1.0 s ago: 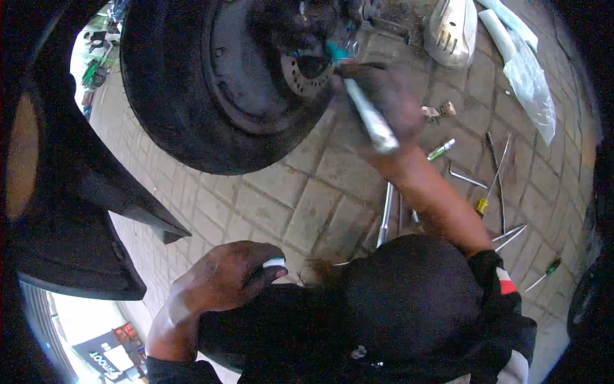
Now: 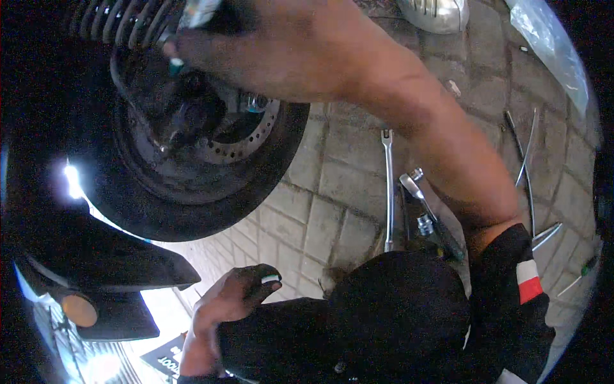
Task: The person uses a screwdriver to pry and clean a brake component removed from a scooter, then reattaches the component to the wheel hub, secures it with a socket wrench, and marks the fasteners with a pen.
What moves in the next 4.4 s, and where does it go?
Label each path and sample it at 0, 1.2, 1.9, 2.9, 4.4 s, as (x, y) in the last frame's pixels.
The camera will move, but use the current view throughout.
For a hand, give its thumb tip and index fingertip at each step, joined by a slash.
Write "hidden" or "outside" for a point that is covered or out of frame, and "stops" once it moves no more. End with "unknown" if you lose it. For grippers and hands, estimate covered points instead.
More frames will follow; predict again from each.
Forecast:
white paint marker with teal tip: (195, 21) (141, 43) (393, 206) (371, 185) hidden
small marker cap: (271, 278) (272, 278) (297, 236) hidden hidden
long chrome breaker bar: (389, 192) (389, 192) (389, 192) (389, 192) (341, 190)
ratchet wrench with extension: (425, 204) (425, 204) (425, 204) (425, 204) (336, 231)
left hand: (280, 286)/(275, 279) (283, 283)/(277, 278) (302, 251)/(301, 229) (388, 210)/(381, 198) (344, 211)/(346, 208)
right hand: (185, 39)/(202, 24) (180, 64)/(173, 57) (375, 215)/(379, 199) (450, 225)/(458, 202) (405, 215)/(408, 211)

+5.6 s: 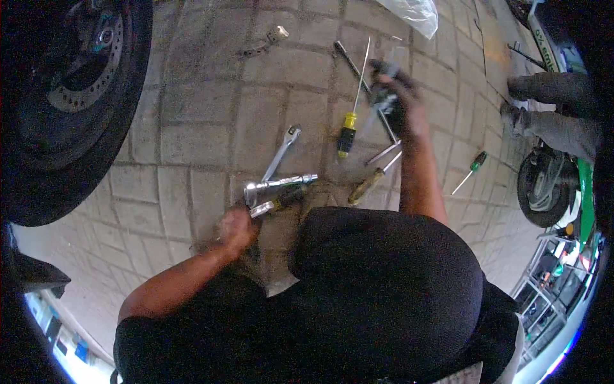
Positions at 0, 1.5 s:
silver L-shaped hex key: (377, 104) (374, 74)
right hand: (383, 80)/(376, 73) (370, 109)/(376, 107)

